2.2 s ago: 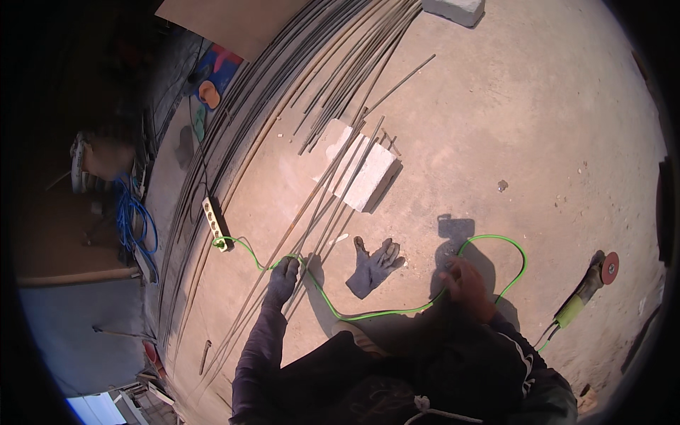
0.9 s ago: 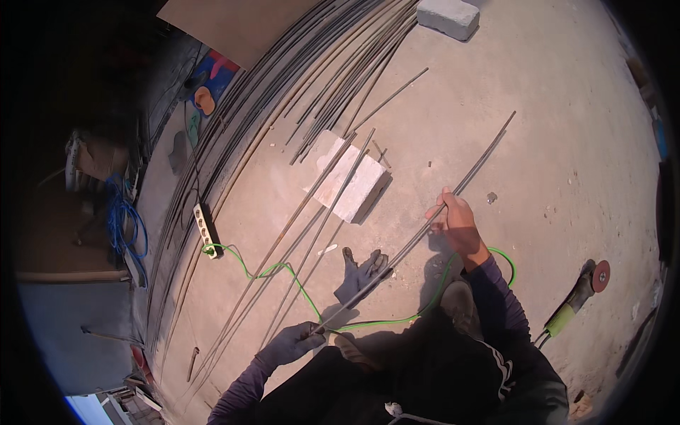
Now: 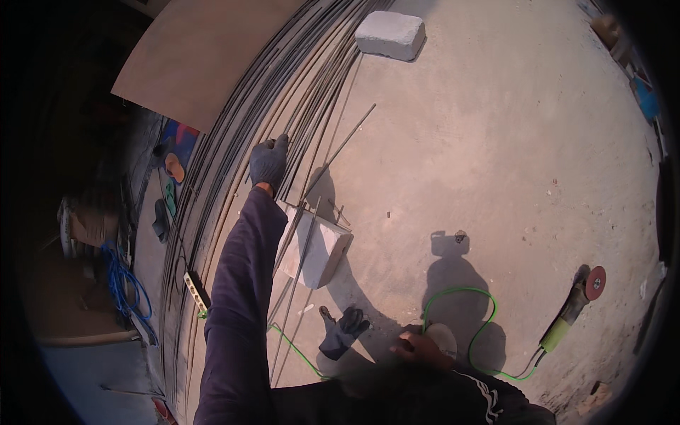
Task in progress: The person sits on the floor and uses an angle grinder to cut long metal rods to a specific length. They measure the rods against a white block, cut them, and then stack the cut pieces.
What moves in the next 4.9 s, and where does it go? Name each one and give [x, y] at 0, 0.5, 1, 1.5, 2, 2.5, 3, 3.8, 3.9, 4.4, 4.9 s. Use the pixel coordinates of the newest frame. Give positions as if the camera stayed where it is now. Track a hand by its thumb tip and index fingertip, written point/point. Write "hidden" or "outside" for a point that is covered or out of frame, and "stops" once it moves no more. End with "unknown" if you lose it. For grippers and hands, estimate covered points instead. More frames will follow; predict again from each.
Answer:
pair of long rusty metal rods: [245, 337] [245, 337] [245, 337] [251, 341] [252, 339] [258, 328] [258, 328] [263, 320] [279, 311] [285, 284] [289, 271]
single short gray metal rod: [294, 287] [294, 287] [294, 287] [294, 287] [294, 287] [306, 331] [348, 347] [351, 323] stops
left hand: [285, 135]/[282, 149] [244, 222]/[240, 217] [255, 351]/[245, 347] [254, 344]/[250, 342] [253, 352]/[241, 349] [290, 377]/[285, 373] [279, 364]/[263, 360] [257, 336]/[251, 340] [278, 321]/[270, 323] [269, 339]/[267, 343] [283, 291]/[283, 297]
right hand: [394, 350]/[400, 339] [396, 353]/[401, 344] [402, 345]/[408, 338] [378, 322]/[393, 320] [288, 322]/[303, 330] [311, 306]/[314, 317] [377, 294]/[377, 305] [282, 324]/[296, 317] [276, 296]/[289, 292] [327, 154]/[324, 166] [331, 147]/[353, 141]

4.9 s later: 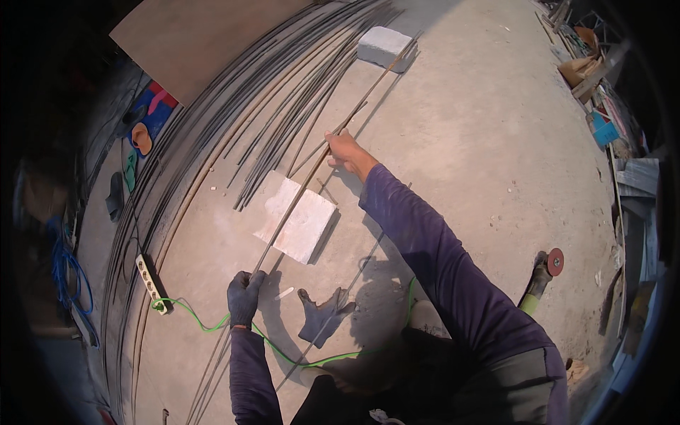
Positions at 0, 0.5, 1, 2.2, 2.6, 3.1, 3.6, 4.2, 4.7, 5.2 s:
pair of long rusty metal rods: [266, 253] [259, 253] [255, 253] [255, 248] [256, 239] stops
single short gray metal rod: [342, 295] [342, 295] [342, 295] [342, 295] [335, 305] [333, 312] [356, 281] [373, 203] [327, 168] [324, 171]
left hand: [260, 273]/[258, 281] [253, 265]/[253, 274] [254, 259]/[251, 267] [263, 259]/[241, 245] [279, 277]/[258, 265] [309, 356]/[302, 351] [303, 363]/[299, 361] [301, 360]/[303, 360] [288, 238]/[289, 242] [287, 243]/[290, 245]
right hand: [325, 131]/[341, 131] [318, 132]/[322, 129] [318, 129]/[323, 129] [329, 229]/[347, 190] [374, 205]/[382, 214] [376, 239]/[386, 249] [359, 273]/[359, 284] [387, 154]/[379, 174] [338, 142]/[339, 142] [328, 158]/[334, 151]

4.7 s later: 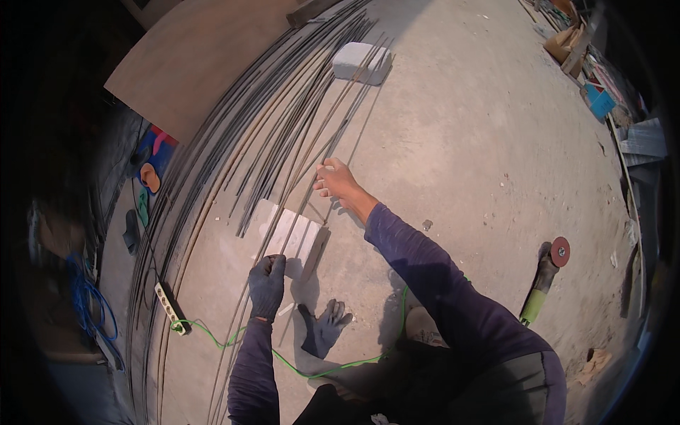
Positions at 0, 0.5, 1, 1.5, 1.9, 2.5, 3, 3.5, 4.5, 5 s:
left hand: [280, 259]/[283, 262] [283, 263]/[286, 265] [278, 270]/[277, 265] stops
right hand: [317, 166]/[321, 165] [312, 181]/[320, 173] [308, 184]/[316, 176] [305, 181]/[313, 175] [306, 184]/[312, 175] [307, 184]/[313, 177] [308, 179]/[314, 173] stops

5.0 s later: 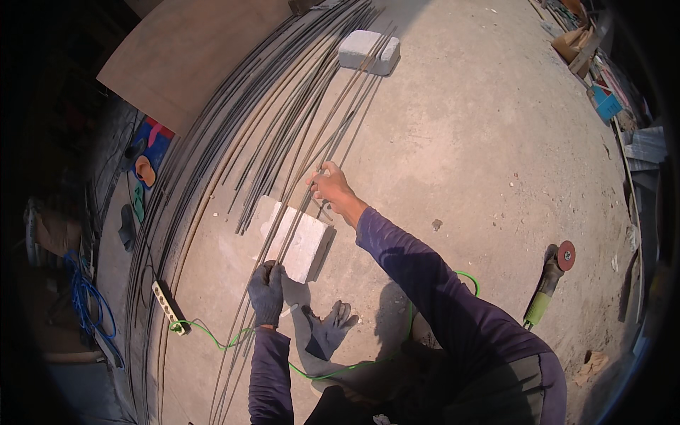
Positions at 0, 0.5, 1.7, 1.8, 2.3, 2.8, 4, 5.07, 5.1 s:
pair of long rusty metal rods: [258, 260] [258, 260] [261, 258] [259, 262] [243, 299] [235, 323] [246, 328] [254, 323] [254, 323]
single short gray metal rod: [308, 191] [307, 194] [307, 196] [302, 197] [295, 204] [291, 227] [272, 252] [281, 242] [281, 242]
white chalk stick: [289, 310] [289, 310] [289, 310] [289, 310] [289, 310] [289, 310] hidden [227, 351] [227, 350]
left hand: [277, 267]/[277, 265] [276, 271]/[272, 267] [274, 268]/[271, 265] [274, 269]/[271, 265] [275, 272]/[269, 265] [269, 282]/[253, 268] [273, 270]/[264, 263] [281, 258]/[275, 250] [281, 258]/[275, 250]
right hand: [314, 173]/[319, 167] [312, 176]/[315, 170] [311, 173]/[315, 167] [310, 173]/[315, 168] [313, 169]/[321, 162] [323, 158]/[326, 154] [318, 306]/[312, 294] [247, 341]/[253, 339] [246, 341]/[252, 339]

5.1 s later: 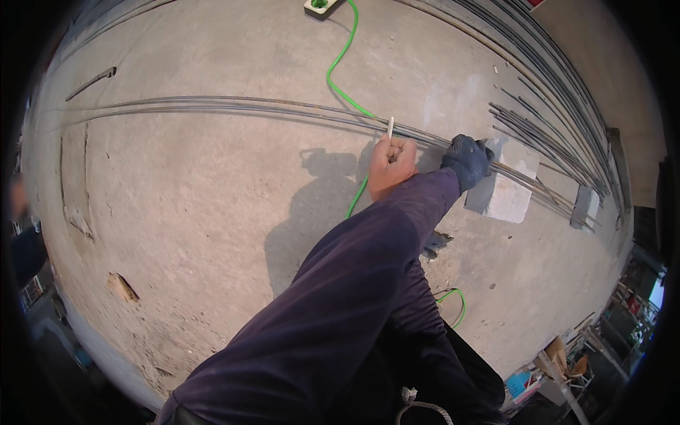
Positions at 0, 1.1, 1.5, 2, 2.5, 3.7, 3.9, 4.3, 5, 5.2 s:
white chalk stick: [391, 129] [387, 135] [390, 132] [387, 135] [391, 134] [390, 157] [391, 147] [390, 143] [387, 135] [394, 135]

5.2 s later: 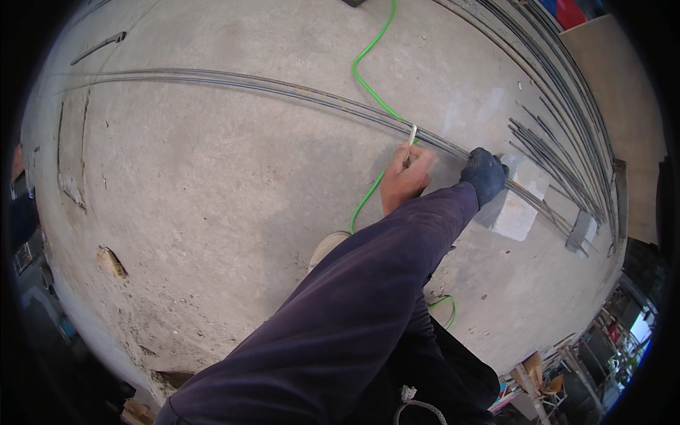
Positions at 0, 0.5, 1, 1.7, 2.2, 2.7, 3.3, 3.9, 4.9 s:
pair of long rusty metal rods: [389, 118] [400, 120] [420, 128] [426, 127] stops
single short gray metal rod: [510, 187] [504, 182] [509, 184] [517, 256] stops
white chalk stick: [412, 137] [443, 171] [467, 199] stops
left hand: [494, 179]/[493, 171] [487, 176]/[488, 166] [482, 169]/[482, 157] [474, 262]/[480, 242] [192, 264]/[183, 255] [214, 271]/[206, 261] [373, 162]/[365, 140] [359, 172]/[348, 148] [298, 211]/[283, 190]
right hand: [403, 146]/[410, 150] [431, 196]/[436, 197] [460, 234]/[462, 235] [506, 246]/[499, 245] [495, 249]/[485, 252] [475, 241]/[468, 248] [458, 241]/[452, 244] [447, 240]/[439, 241] [440, 253]/[435, 256]

